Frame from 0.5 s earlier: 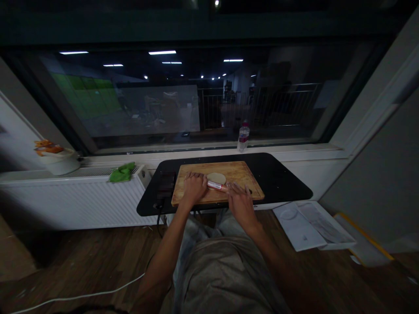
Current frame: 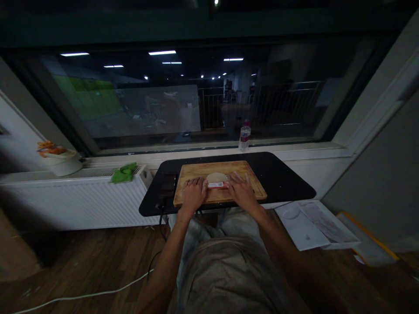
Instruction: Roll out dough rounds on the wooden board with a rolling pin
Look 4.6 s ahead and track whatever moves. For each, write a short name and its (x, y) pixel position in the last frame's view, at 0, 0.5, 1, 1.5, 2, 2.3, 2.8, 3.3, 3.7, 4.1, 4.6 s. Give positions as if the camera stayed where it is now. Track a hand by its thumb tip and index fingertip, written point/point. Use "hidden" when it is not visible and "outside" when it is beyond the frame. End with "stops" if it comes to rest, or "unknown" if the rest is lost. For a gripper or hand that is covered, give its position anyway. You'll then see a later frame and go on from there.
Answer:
wooden rolling pin with red and white label: (217, 185) (216, 181) (214, 178) (214, 181) (219, 182) (220, 184) (216, 177) (217, 164) (217, 164) (218, 165) (220, 174)
left hand: (205, 181)/(204, 182) (206, 180)/(203, 176) (204, 180)/(201, 175) (209, 185)/(206, 178) (205, 203)/(216, 184) (204, 206)/(218, 186) (193, 176)/(192, 169) (224, 184)/(217, 173) (223, 186)/(219, 169) (214, 174)/(213, 167) (204, 169)/(204, 173)
right hand: (228, 183)/(224, 177) (220, 169)/(220, 172) (209, 165)/(209, 163) (214, 168)/(211, 163) (222, 170)/(218, 167) (225, 170)/(220, 167) (222, 175)/(224, 172) (228, 168)/(227, 164) (228, 167)/(229, 165) (227, 167)/(230, 168) (232, 167)/(232, 168)

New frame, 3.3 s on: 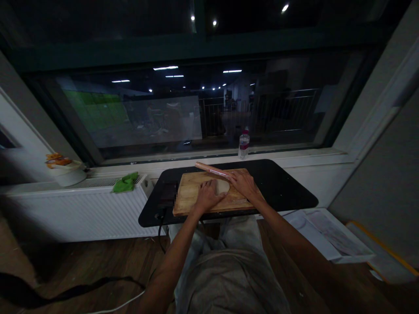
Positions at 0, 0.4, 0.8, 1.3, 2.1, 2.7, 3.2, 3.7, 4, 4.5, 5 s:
wooden rolling pin with red and white label: (217, 172) (218, 172) (218, 173) (221, 183) (221, 185) (222, 191) (222, 192) (221, 184) stops
left hand: (225, 193)/(218, 181) (224, 195)/(220, 177) (215, 182)/(214, 175) (205, 178)/(205, 181) (206, 184)/(205, 188) (206, 186)/(206, 190) (206, 186)/(207, 191) (207, 179)/(207, 179) stops
right hand: (229, 176)/(228, 172) (228, 175)/(230, 173) (228, 175)/(231, 176) (233, 175)/(233, 176) (234, 181)/(236, 183) (236, 186)/(234, 181) (237, 188)/(234, 183) (234, 178)/(234, 179) (232, 174)/(232, 175) (230, 173)/(230, 173) (232, 176)/(233, 179)

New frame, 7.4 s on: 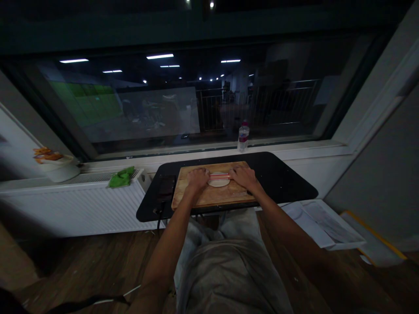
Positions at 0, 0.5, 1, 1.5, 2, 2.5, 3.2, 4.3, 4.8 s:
left hand: (208, 171)/(205, 174) (206, 173)/(204, 178) (206, 178)/(205, 181) (206, 179)/(206, 183) (207, 180)/(207, 183) (207, 178)/(209, 178) (208, 175)/(207, 177) stops
right hand: (231, 168)/(233, 172) (232, 172)/(233, 175) (233, 176)/(234, 179) (233, 179)/(234, 176) (234, 181)/(235, 176) (232, 174)/(233, 175) unknown

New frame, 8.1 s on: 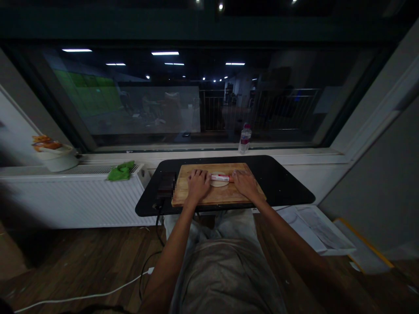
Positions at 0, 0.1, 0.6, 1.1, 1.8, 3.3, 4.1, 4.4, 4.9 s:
wooden rolling pin with red and white label: (220, 178) (220, 179) (220, 180) (220, 181) (221, 177) (219, 175) (220, 176) (219, 176) (223, 164)
left hand: (209, 174)/(209, 174) (208, 174)/(209, 175) (208, 174)/(210, 175) (208, 175)/(210, 174) (209, 175)/(208, 169) (207, 175)/(204, 170) (206, 173)/(205, 174) (206, 173)/(201, 169) (221, 182)/(211, 171)
right hand: (234, 172)/(234, 174) (234, 173)/(234, 175) (234, 181)/(236, 174) (231, 186)/(235, 176) (233, 172)/(234, 175) (230, 164)/(230, 163) (234, 170)/(232, 169) (230, 175)/(229, 173) (232, 170)/(232, 168)

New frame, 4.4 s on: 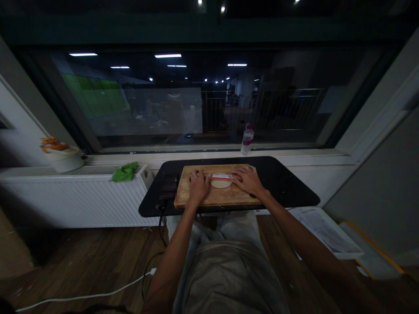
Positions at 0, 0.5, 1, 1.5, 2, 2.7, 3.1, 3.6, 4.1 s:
wooden rolling pin with red and white label: (221, 177) (225, 166) (223, 167) stops
left hand: (208, 174)/(204, 171) (224, 183)/(214, 173) (224, 186)/(223, 172) (205, 175)/(209, 170) (226, 186)/(220, 177) (226, 186)/(221, 178) (225, 187)/(220, 175) stops

